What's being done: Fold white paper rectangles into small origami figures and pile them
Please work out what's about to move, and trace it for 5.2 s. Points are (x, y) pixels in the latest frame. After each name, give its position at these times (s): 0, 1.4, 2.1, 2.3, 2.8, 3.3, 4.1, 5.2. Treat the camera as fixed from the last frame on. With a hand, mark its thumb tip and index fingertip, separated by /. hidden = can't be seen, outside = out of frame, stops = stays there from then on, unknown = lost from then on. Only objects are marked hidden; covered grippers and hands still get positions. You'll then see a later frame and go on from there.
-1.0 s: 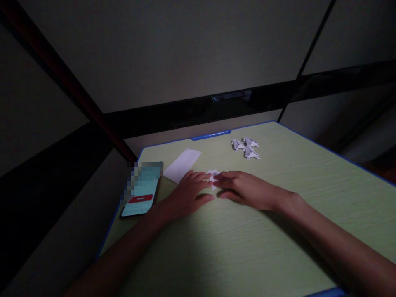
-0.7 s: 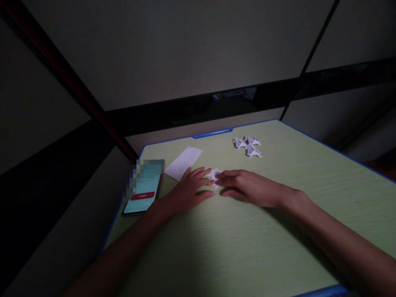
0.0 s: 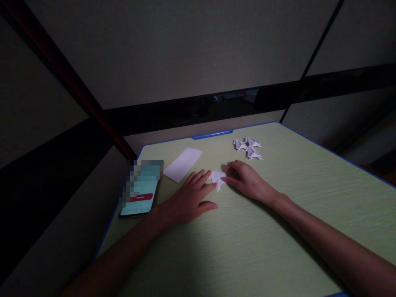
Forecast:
right hand: (224, 178)/(225, 174) (223, 177)/(222, 177) (221, 181)/(218, 184) (220, 181)/(218, 182) (221, 183)/(219, 184) (224, 183)/(220, 185) (228, 186)/(223, 187) (224, 194)/(217, 180)

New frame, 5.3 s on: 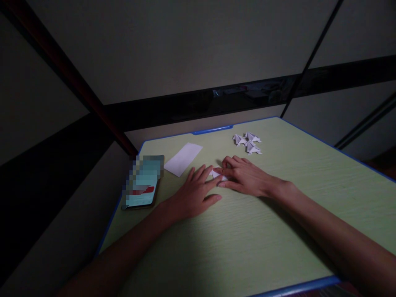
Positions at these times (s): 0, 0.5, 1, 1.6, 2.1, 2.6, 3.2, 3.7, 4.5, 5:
small white origami figure: (218, 175) (218, 174) (219, 174) (222, 178) (219, 177) (216, 174) (212, 176) (213, 175) (217, 162) (267, 142)
left hand: (220, 198)/(222, 179) (220, 198)/(222, 178) (220, 198)/(222, 177) (220, 198)/(224, 177) (219, 197)/(222, 169) (209, 170)/(207, 161) (212, 173)/(209, 179) (210, 171)/(207, 180) (208, 166)/(212, 166) (206, 166)/(209, 172)
right hand: (221, 187)/(216, 175) (222, 187)/(219, 177) (228, 184)/(234, 185) (226, 175)/(237, 184) (222, 172)/(224, 173) (217, 177)/(223, 173) (212, 180)/(217, 178) (209, 182)/(218, 178) (220, 164)/(224, 165) (271, 141)/(275, 143)

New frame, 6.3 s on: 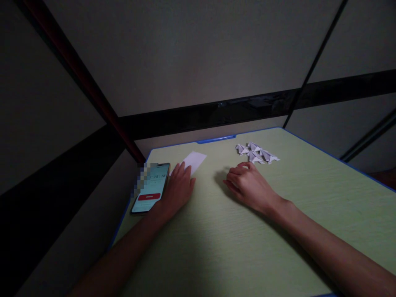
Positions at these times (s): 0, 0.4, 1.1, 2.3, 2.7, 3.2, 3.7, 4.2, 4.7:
white paper rectangle: (192, 163) (193, 166) (218, 174) (223, 186) (231, 160) (230, 158) (218, 180) (210, 172) (222, 181)
white paper rectangle: hidden hidden (217, 174) (221, 186) (194, 157) (193, 165) (189, 168) stops
left hand: (192, 179)/(191, 169) (190, 176)/(193, 180) (228, 196)/(223, 195) (229, 198)/(225, 197) (193, 168)/(186, 167) (203, 185)/(211, 178) (205, 170)/(207, 169) (211, 175)/(208, 170) (210, 177)/(213, 182)
right hand: (226, 181)/(231, 187) (224, 187)/(229, 193) (215, 189)/(232, 198) (224, 192)/(231, 201) (240, 170)/(244, 176) (241, 169)/(241, 161) (230, 182)/(225, 176) (222, 189)/(222, 186) (223, 179)/(230, 181)

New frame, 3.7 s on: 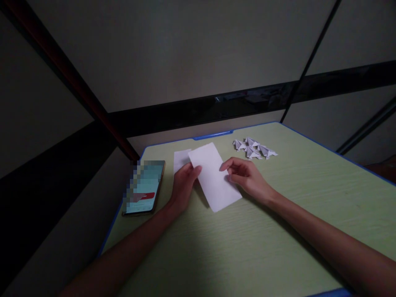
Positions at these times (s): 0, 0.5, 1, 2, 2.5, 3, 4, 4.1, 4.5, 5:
white paper rectangle: (215, 177) (205, 168) (219, 178) (218, 179) stops
left hand: (201, 167)/(204, 165) (207, 172)/(205, 167) (206, 174)/(209, 179) (210, 175)/(211, 185) (211, 177)/(212, 187) (212, 177)/(213, 185) (212, 178)/(215, 183) (212, 177)/(215, 184) (212, 176)/(212, 184) (209, 173)/(211, 179)
right hand: (227, 179)/(222, 172) (219, 186)/(219, 183) (220, 175)/(228, 177) (219, 178)/(227, 180) (221, 172)/(228, 175) (221, 173)/(227, 175) (224, 171)/(233, 172) stops

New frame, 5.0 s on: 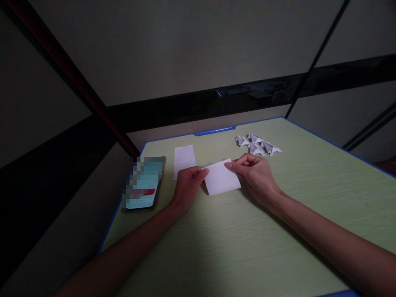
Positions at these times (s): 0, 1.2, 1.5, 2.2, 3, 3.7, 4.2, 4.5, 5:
white paper rectangle: (222, 177) (222, 177) (223, 178) (225, 185) (223, 192) (203, 165) (213, 172) (207, 166) (215, 170)
left hand: (210, 170)/(212, 175) (210, 170)/(213, 174) (210, 171)/(214, 176) (216, 177)/(215, 185) (216, 178)/(214, 189) (194, 163)/(196, 169) (204, 167)/(203, 174) (197, 163)/(198, 171) (202, 166)/(202, 176)
right hand: (226, 166)/(236, 167) (226, 166)/(235, 166) (226, 165)/(236, 167) (224, 170)/(241, 167) (220, 178)/(232, 169) (237, 155)/(245, 153) (216, 173)/(219, 165) (239, 147)/(236, 153) (217, 170)/(222, 172)

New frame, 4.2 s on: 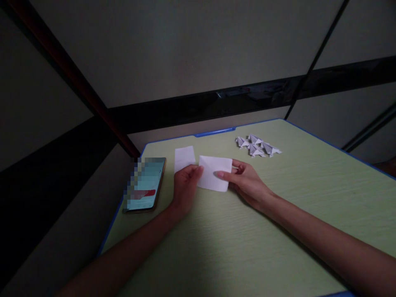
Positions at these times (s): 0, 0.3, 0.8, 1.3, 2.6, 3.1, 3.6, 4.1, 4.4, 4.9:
white paper rectangle: (214, 173) (207, 167) (216, 171) (213, 169) (229, 203) (221, 187) (229, 201) (234, 188) (232, 177) (214, 181)
left hand: (204, 168)/(204, 175) (197, 164)/(198, 172) (203, 167)/(203, 177) (203, 167)/(201, 177) (220, 183)/(216, 193) (207, 172)/(205, 183) (220, 184)/(218, 193) (213, 180)/(215, 185) (207, 168)/(210, 171) (206, 168)/(205, 170)
right hand: (217, 174)/(219, 167) (239, 149)/(236, 154) (218, 171)/(222, 173) (222, 167)/(226, 167) (220, 185)/(225, 190) (238, 171)/(242, 174) (217, 185)/(228, 194) (225, 170)/(235, 177) (230, 159)/(236, 170) (228, 176)/(220, 163)

